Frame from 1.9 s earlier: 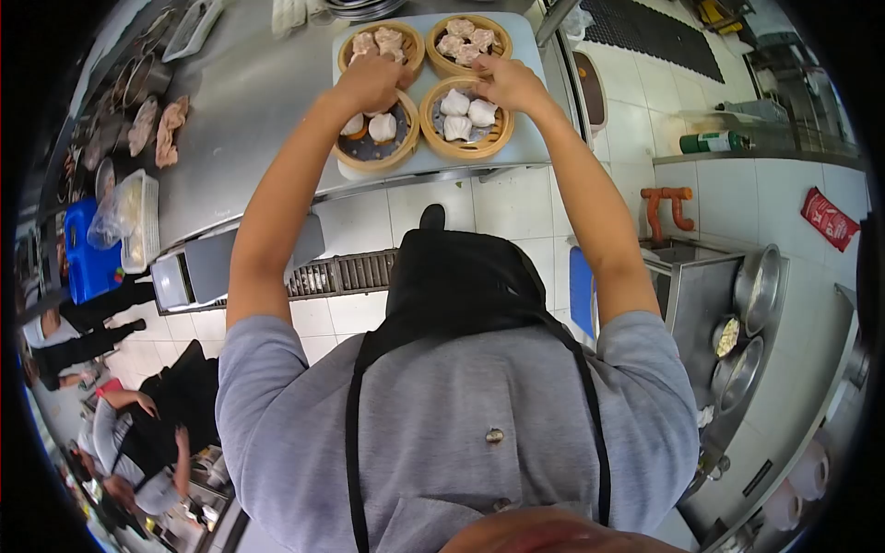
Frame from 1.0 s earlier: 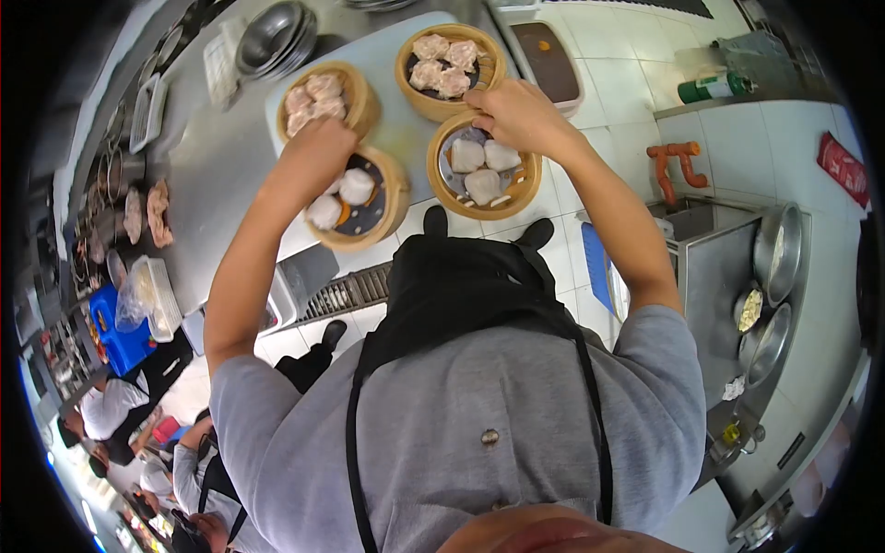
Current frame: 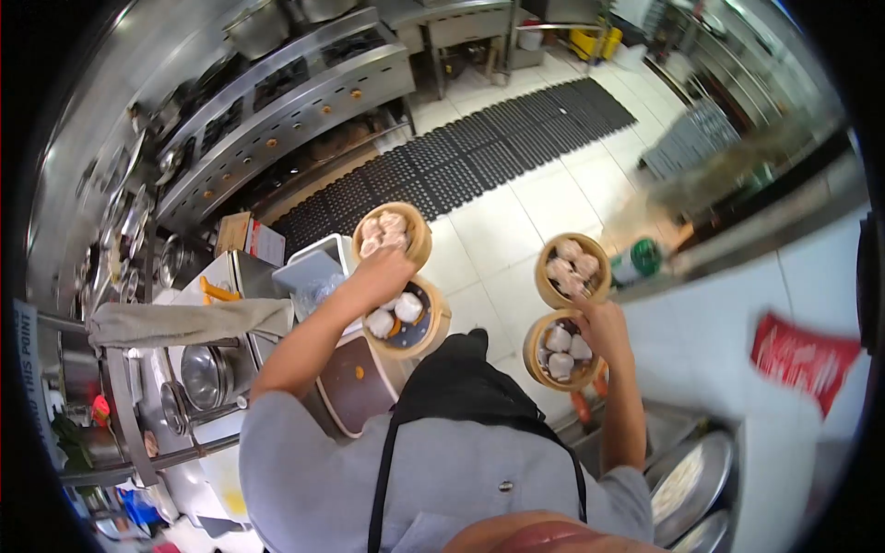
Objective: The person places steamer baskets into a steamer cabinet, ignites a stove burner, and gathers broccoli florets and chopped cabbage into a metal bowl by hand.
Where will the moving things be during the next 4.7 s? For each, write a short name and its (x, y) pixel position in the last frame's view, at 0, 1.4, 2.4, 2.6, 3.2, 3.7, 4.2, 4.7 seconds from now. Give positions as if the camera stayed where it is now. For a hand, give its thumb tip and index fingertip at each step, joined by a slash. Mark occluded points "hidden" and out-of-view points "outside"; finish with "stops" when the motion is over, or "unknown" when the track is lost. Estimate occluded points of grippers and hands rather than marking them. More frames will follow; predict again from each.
bamboo basket of pink dumplings: (390, 235) outside stops
bamboo basket of white dumplings on dark liner: (404, 317) (410, 8) stops
bamboo basket of pink dumplings: (573, 270) outside outside outside outside outside stops
bamboo basket of white dumplings: (564, 351) (534, 17) outside outside outside outside outside outside
left hand: (398, 275)/(398, 276) (407, 1)/(407, 2) outside outside outside outside outside/(406, 1) (408, 3)/(408, 4)
right hand: (579, 318)/(577, 308) (537, 2)/outside outside outside outside outside outside outside

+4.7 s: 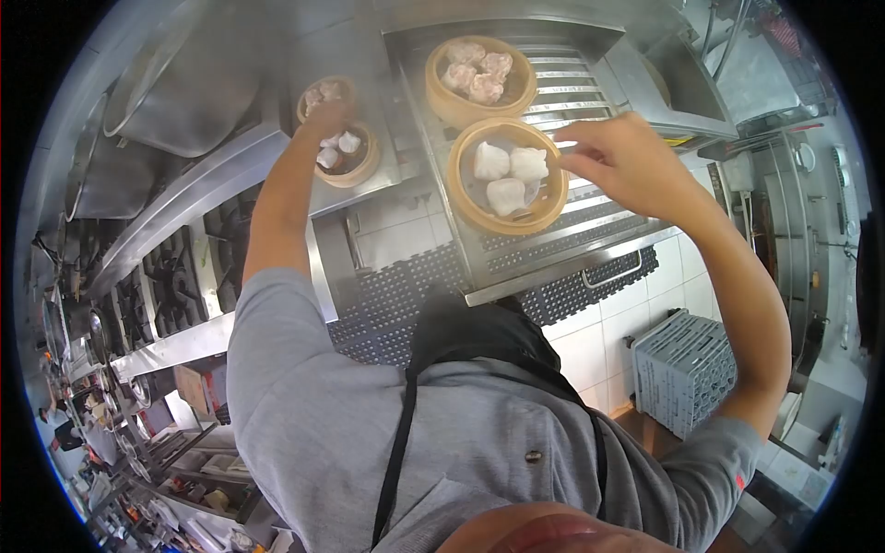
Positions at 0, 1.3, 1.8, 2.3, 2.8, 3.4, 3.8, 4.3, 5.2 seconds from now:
bamboo basket of pink dumplings: (325, 100) (576, 39) (705, 103) (636, 95) (702, 136) hidden hidden hidden hidden
bamboo basket of white dumplings on dark liner: (344, 155) (562, 220) (683, 182) (619, 167) (689, 195) (689, 195) hidden hidden hidden
steel steamer drawer with handle: (597, 261) (597, 261) (597, 261) (597, 261) (602, 252) (562, 134) (526, 33) (512, 68) (512, 68)
left hand: (344, 119)/(347, 118) (504, 94)/(514, 69) (671, 125)/(673, 118) (606, 122)/(606, 116) (682, 148)/(682, 127) (315, 401)/(317, 396) (280, 433)/(283, 428) (253, 413)/(258, 415) (192, 351)/(195, 347)
right hand: (569, 160)/(562, 141) (748, 238)/(744, 224) (754, 268)/(752, 257) (740, 264)/(739, 254) (626, 290)/(597, 294) (591, 136)/(569, 152) (553, 44)/(542, 51) (471, 123)/(488, 125) (223, 347)/(225, 343)

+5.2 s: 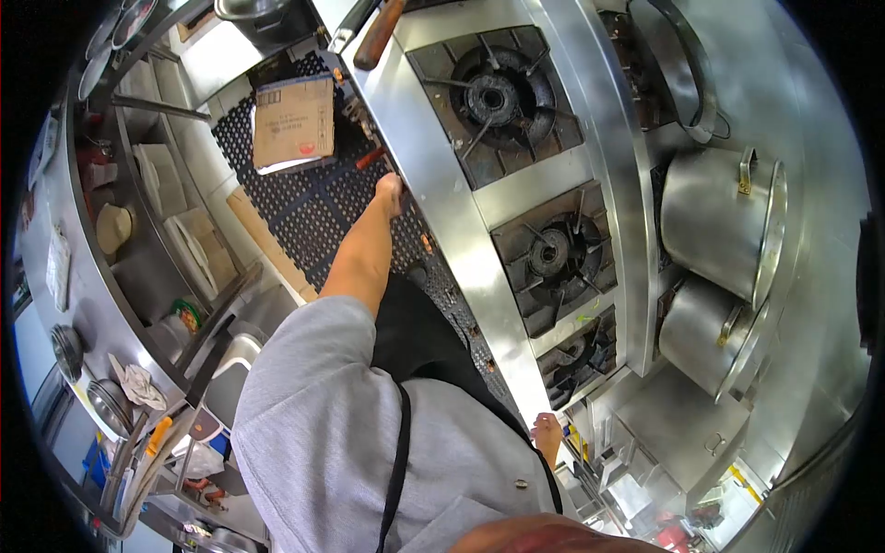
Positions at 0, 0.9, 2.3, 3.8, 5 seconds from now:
red and yellow utility lighter: hidden hidden (319, 233) (269, 408) hidden
stove burner valve handle: (389, 189) hidden hidden hidden (373, 266)
right hand: (538, 420)/(538, 416) (237, 351)/(217, 343) (304, 318)/(323, 234) (294, 373)/(280, 341) (342, 362)/(341, 342)

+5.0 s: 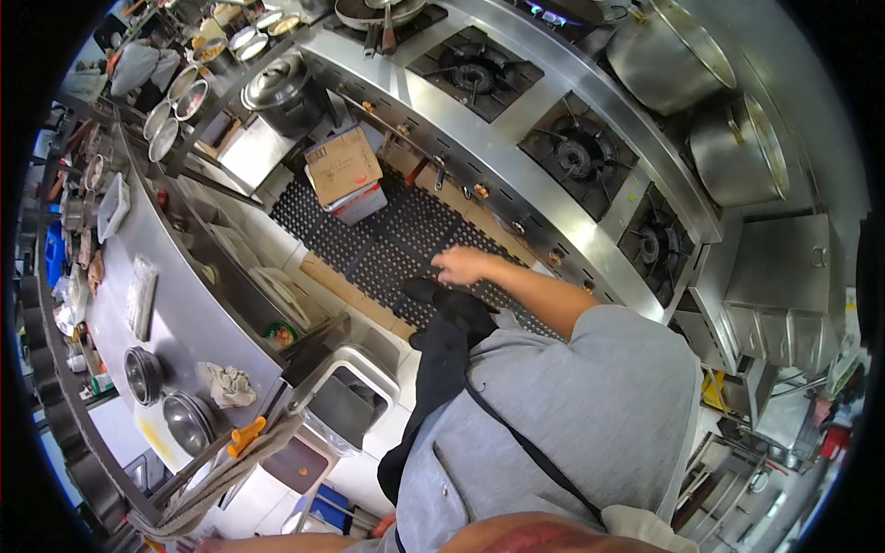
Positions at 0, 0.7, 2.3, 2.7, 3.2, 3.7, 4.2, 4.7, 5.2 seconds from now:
stove burner valve handle: (440, 176) (425, 159) (433, 181) (433, 181) (433, 181) (433, 173) (429, 168) (428, 172) hidden
long gray towel: (228, 477) (228, 477) (268, 500) (238, 525) (265, 502) (289, 454) (288, 449) (295, 457) (251, 478)
left hand: (183, 539)/(178, 532) (193, 472)/(201, 489) (258, 497)/(257, 498) (313, 510)/(301, 504) (250, 503)/(243, 493) (232, 468)/(229, 471) (237, 462)/(237, 472) (243, 485)/(236, 488) (325, 459)/(310, 453)
right hand: (441, 278)/(435, 265) (431, 155)/(437, 160) (380, 259)/(383, 245) (296, 537)/(258, 535) (364, 473)/(336, 473) (434, 149)/(438, 154) (430, 156)/(439, 161) (431, 153)/(437, 159) (412, 296)/(420, 292)

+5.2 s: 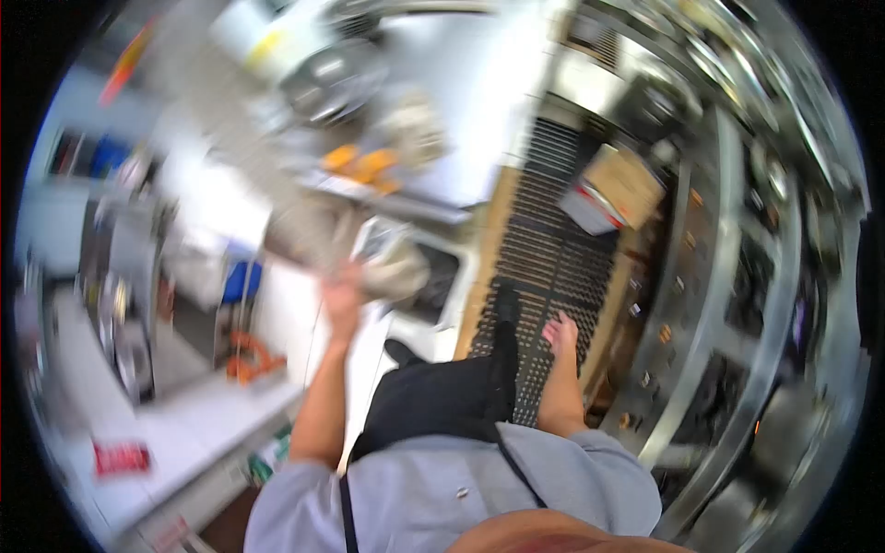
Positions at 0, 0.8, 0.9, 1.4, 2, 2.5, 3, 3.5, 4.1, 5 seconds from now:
long gray towel: (283, 194) (278, 146) (278, 146) (278, 146) (278, 146) hidden hidden hidden hidden hidden
left hand: (353, 285)/(353, 264) (187, 264)/(192, 257) (189, 235)/(193, 227) (192, 163)/(196, 165) outside unknown
right hand: (560, 310)/(559, 313) (269, 296)/(279, 284) (237, 263)/(245, 252) (171, 130)/(181, 120) (214, 63)/(230, 56) (235, 24)/(248, 21) (235, 32)/(243, 35) (233, 41)/(242, 44) (236, 44)/(245, 47) (227, 60)/(233, 60)

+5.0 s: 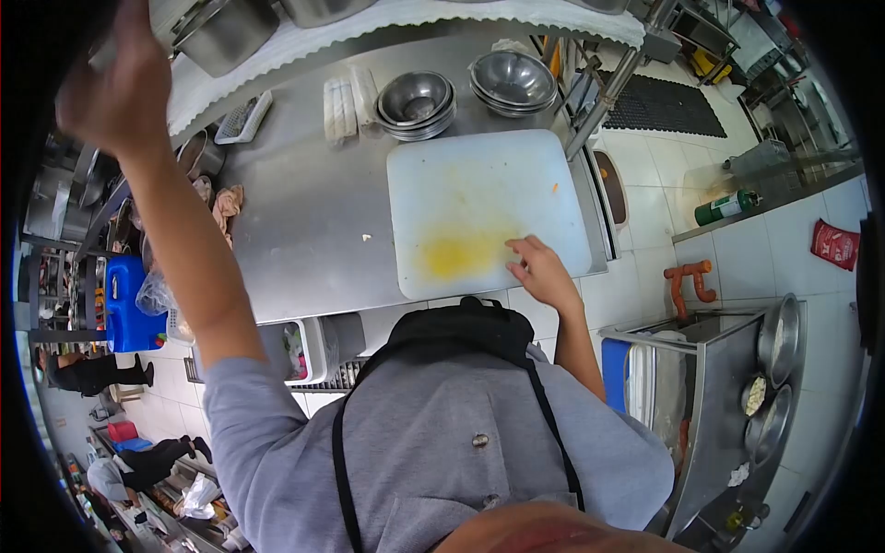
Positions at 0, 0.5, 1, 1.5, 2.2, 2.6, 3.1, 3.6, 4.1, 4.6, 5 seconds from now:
large steel mixing bowl: (513, 79) (509, 76) (505, 82) (543, 225) (539, 225) (537, 232) (537, 232) (534, 233) (545, 226) (628, 230) (544, 241)
small steel bowl: hidden hidden hidden (513, 84) (503, 68) (488, 65) (490, 64) (481, 59) (419, 100) (410, 105) (410, 105)
right hand: (512, 264)/(509, 244) (501, 111)/(504, 101) (510, 86)/(504, 78) (564, 283)/(563, 279) (549, 281)/(545, 279) (543, 287)/(542, 286) (539, 289)/(541, 286) (536, 291)/(540, 283) (557, 283)/(556, 280) (673, 272)/(668, 249) (581, 258)/(580, 243)

